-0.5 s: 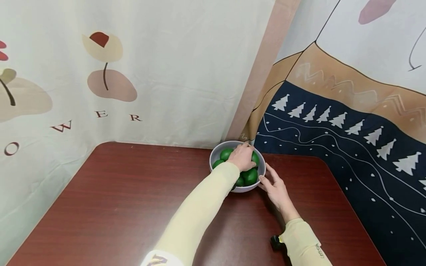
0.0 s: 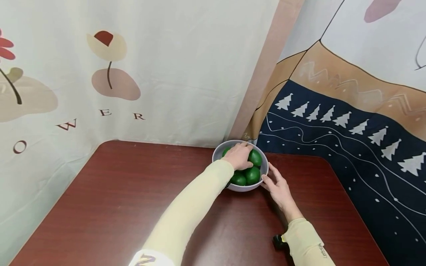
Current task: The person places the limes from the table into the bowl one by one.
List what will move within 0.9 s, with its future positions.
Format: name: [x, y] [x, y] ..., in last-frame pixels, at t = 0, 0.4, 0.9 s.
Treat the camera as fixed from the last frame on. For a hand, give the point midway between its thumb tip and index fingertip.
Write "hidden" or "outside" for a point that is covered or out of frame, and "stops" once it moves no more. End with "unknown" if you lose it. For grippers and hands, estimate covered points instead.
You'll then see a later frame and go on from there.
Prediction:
left hand: [248, 155] [242, 157] [236, 159]

